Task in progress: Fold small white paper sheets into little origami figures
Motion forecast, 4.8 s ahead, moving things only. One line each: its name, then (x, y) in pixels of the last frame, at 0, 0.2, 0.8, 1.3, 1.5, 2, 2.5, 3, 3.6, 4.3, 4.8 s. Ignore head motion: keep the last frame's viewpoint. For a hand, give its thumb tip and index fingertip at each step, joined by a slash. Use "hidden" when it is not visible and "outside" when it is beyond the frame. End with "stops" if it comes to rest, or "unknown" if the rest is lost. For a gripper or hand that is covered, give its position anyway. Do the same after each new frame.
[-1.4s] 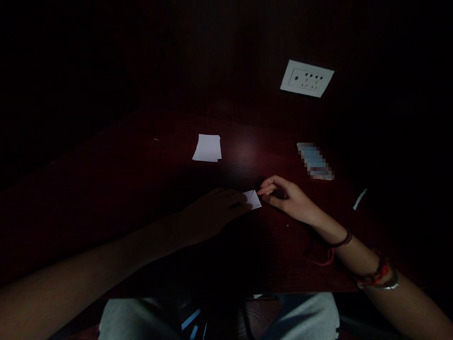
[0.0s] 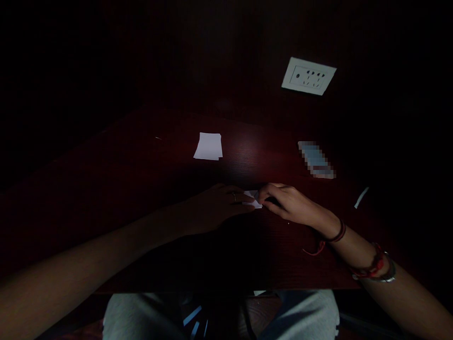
right hand: (267, 202)/(261, 203) (269, 203)/(261, 202) (265, 204)/(259, 202) (268, 203)/(262, 202) (271, 205)/(265, 204) (265, 204)/(259, 195) (265, 202)/(258, 199) (264, 198)/(257, 194) (265, 208)/(255, 206) (268, 209)/(263, 210) (266, 211)/(254, 205)

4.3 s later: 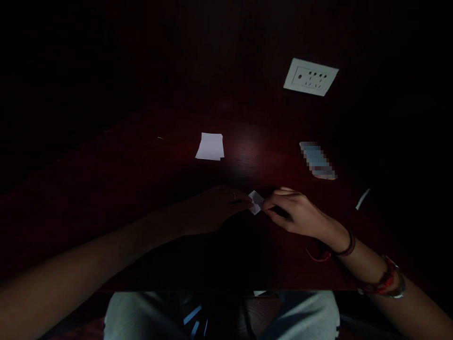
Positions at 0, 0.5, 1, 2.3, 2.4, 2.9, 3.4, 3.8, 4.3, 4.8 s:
left hand: (230, 212)/(253, 209) (231, 216)/(254, 209) (228, 218)/(254, 214) (234, 221)/(259, 221) (233, 222)/(258, 222) (237, 221)/(260, 220) (237, 223)/(260, 220) (239, 222)/(261, 220) (233, 220)/(263, 217) (233, 219)/(262, 216)
right hand: (271, 212)/(266, 213) (268, 214)/(256, 208) (272, 210)/(262, 199) (266, 202)/(258, 192) (265, 199)/(258, 190) (261, 196)/(254, 191) (262, 195)/(256, 192) (264, 197)/(256, 191) (274, 209)/(255, 204) (275, 210)/(255, 199)

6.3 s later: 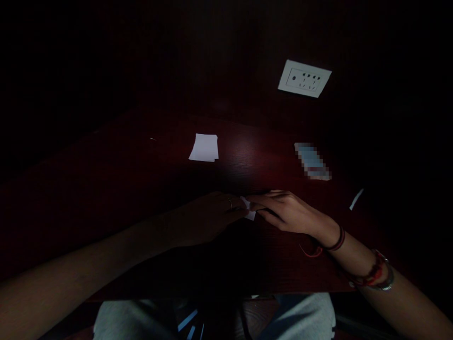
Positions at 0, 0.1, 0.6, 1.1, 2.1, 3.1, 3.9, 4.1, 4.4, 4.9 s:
right hand: (263, 212)/(245, 201) (264, 212)/(247, 201) (262, 203)/(253, 179) (259, 204)/(254, 179) (258, 203)/(250, 181) (259, 197)/(245, 184) (259, 196)/(243, 181) (258, 197)/(241, 184) (258, 198)/(248, 189) (258, 207)/(249, 186)

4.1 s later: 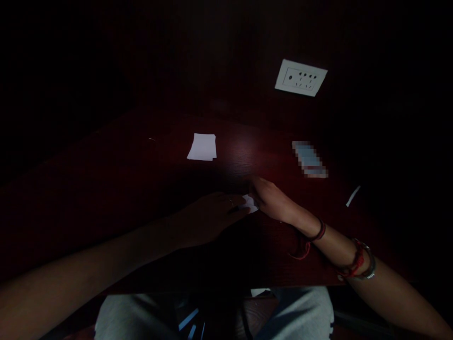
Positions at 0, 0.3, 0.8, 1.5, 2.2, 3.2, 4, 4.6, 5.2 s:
left hand: (232, 220)/(255, 213) (231, 220)/(253, 212) (230, 219)/(255, 213) (233, 221)/(252, 215) (231, 222)/(253, 216) (231, 221)/(254, 214) (230, 222)/(251, 217) (228, 219)/(252, 212) (237, 208)/(243, 202)
right hand: (256, 196)/(240, 183) (256, 196)/(247, 188) (256, 205)/(247, 185) (260, 210)/(247, 200) (262, 211)/(248, 202) (262, 211)/(248, 204) (264, 211)/(255, 207) (263, 212)/(255, 201) (253, 211)/(249, 206)

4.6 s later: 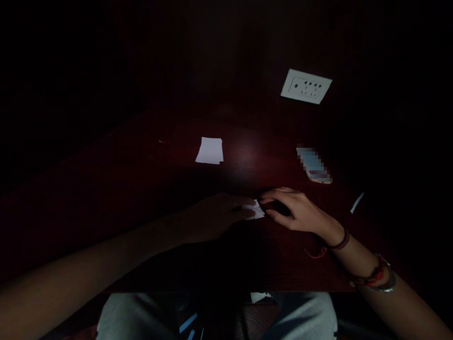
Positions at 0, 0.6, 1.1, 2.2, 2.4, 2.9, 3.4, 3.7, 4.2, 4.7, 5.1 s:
left hand: (236, 219)/(259, 214) (244, 209)/(250, 203) (240, 222)/(254, 217) (244, 227)/(258, 220) (244, 227)/(260, 220) (248, 228)/(262, 220) (255, 217)/(259, 218) (251, 226)/(262, 220) (241, 226)/(258, 219) (242, 227)/(260, 221) (241, 229)/(261, 221)
right hand: (270, 213)/(262, 203) (260, 213)/(256, 208) (262, 217)/(254, 211) (265, 214)/(256, 214) (265, 213)/(257, 214) (264, 214)/(258, 215) (262, 210)/(259, 211) (260, 205)/(259, 209) (259, 205)/(259, 208) (259, 204)/(261, 208) (265, 214)/(260, 214)

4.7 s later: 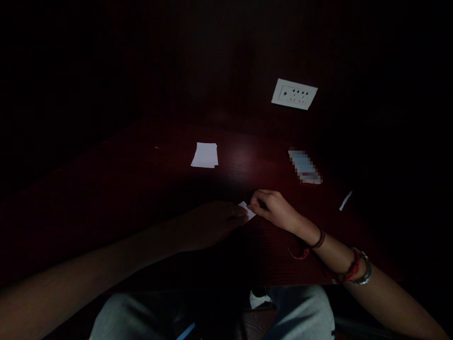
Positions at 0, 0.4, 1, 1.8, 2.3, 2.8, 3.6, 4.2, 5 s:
right hand: (251, 206)/(253, 209) (256, 215)/(251, 215) (259, 221)/(255, 218) (258, 219)/(249, 215) (253, 213)/(249, 209) (253, 213)/(249, 215) (256, 214)/(254, 219) (258, 217)/(251, 216) (267, 216)/(263, 217)

